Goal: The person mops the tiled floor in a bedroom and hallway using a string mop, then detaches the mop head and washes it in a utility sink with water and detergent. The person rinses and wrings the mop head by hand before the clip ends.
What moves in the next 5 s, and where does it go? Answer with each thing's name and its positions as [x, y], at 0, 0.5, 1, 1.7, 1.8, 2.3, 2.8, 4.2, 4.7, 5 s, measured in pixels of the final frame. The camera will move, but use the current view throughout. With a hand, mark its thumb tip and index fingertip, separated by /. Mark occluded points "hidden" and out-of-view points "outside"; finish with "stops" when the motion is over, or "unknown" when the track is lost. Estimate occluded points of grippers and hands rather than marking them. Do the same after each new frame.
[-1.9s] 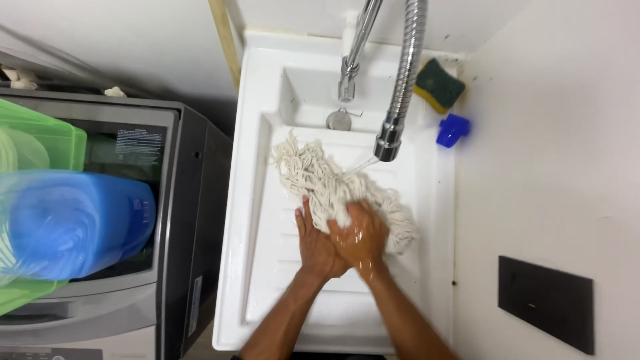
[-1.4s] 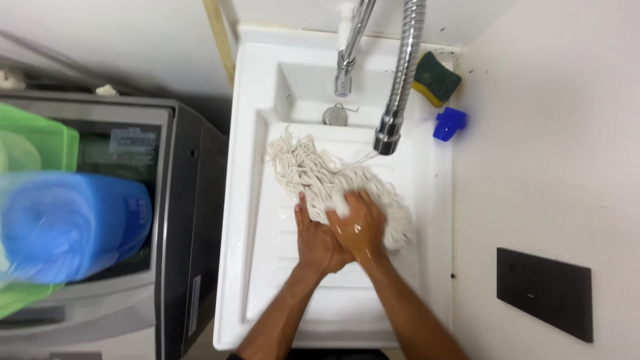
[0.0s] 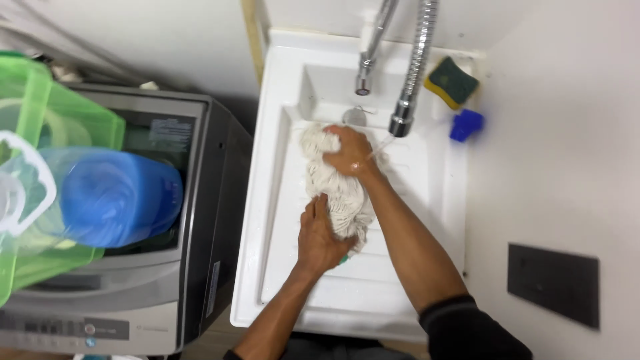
white string mop head with green connector: [340, 192] [347, 192] [351, 183] [353, 195] [355, 194] [351, 189] [356, 213] [361, 174] [373, 155] [359, 153]
left hand: [354, 243]/[320, 197] [362, 254]/[329, 194] [367, 248]/[329, 194] [361, 247]/[336, 222] [365, 240]/[337, 204] [345, 149]/[313, 129] [362, 243]/[361, 213] [359, 177]/[328, 157] [346, 158]/[342, 176] [364, 121]/[381, 130]
right hand: [324, 160]/[327, 133] [323, 147]/[342, 139] [324, 142]/[345, 133] [337, 200]/[356, 185] [341, 208]/[357, 192] [391, 163]/[413, 160] [338, 261]/[374, 201] [334, 200]/[370, 186] [379, 151]/[382, 125] [340, 168]/[356, 111]

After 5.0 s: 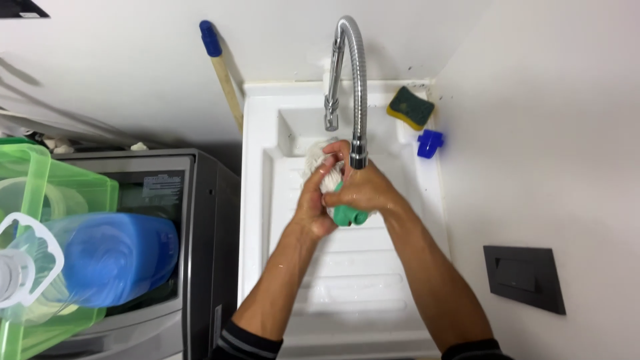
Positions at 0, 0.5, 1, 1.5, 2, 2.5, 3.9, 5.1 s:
white string mop head with green connector: [335, 185] [337, 168] [324, 184] [339, 198] [342, 202] [341, 200] [349, 206] [343, 205]
left hand: [335, 156]/[352, 161] [325, 164]/[357, 180] [293, 174]/[350, 196] [325, 183]/[355, 182] [345, 189]/[363, 184] [362, 227]/[344, 201] [319, 216]/[351, 214] [362, 226]/[333, 190]
right hand: [319, 201]/[327, 147] [329, 183]/[352, 169] [323, 195]/[325, 168] [338, 241]/[339, 213] [379, 195]/[357, 177] [343, 166]/[337, 169] [378, 165]/[363, 170] [327, 179]/[354, 156]

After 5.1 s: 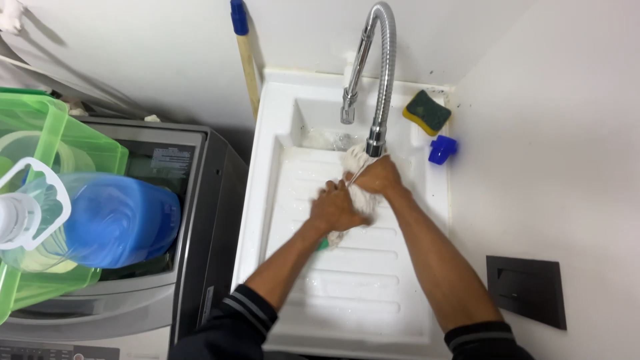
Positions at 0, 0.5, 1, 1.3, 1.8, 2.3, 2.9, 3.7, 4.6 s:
white string mop head with green connector: [350, 200] [337, 221] [338, 226] [338, 227] [333, 216] [355, 187] [366, 188] [370, 191] [336, 208]
left hand: [367, 222]/[343, 184] [349, 178]/[346, 183] [339, 196]/[358, 200] [344, 189]/[364, 198] [355, 254]/[326, 184] [355, 192]/[339, 161] [358, 194]/[335, 159] [356, 200]/[328, 160] [348, 206]/[359, 205]
right hand: [338, 171]/[367, 153] [324, 187]/[328, 156] [408, 194]/[364, 200] [372, 191]/[355, 179] [352, 153]/[366, 152] [373, 178]/[395, 169] [376, 221]/[403, 195] [366, 239]/[385, 229] [348, 182]/[343, 175]

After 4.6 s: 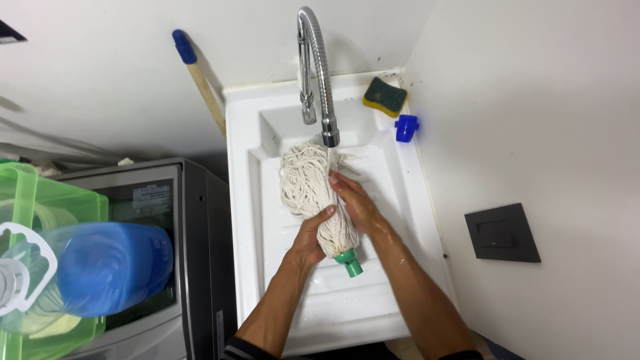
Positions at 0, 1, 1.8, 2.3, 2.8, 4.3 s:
white string mop head with green connector: [322, 203] [302, 178] [331, 176] [335, 180] [329, 196] [332, 246]
left hand: [333, 198]/[343, 196] [271, 161]/[309, 170] [319, 145]/[355, 155] [324, 167]/[348, 189] [314, 158]/[336, 158] [317, 212]/[322, 200]
right hand: [325, 175]/[321, 170] [284, 198]/[293, 179] [331, 180]/[336, 152] [334, 194]/[336, 162] [338, 241]/[315, 192] [324, 212]/[307, 191]

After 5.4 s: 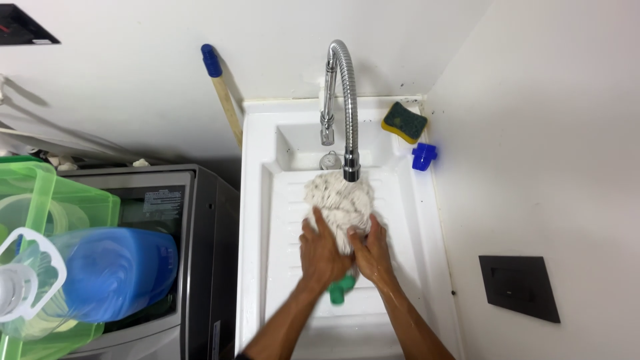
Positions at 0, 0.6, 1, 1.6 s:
white string mop head with green connector: [340, 225] [337, 243] [324, 264] [331, 240]
left hand: [358, 260]/[314, 211] [346, 188]/[315, 169] [338, 214]/[340, 224] [338, 233]/[340, 231]
right hand: [352, 231]/[372, 217] [334, 180]/[351, 164] [333, 229]/[343, 198] [324, 248]/[331, 225]

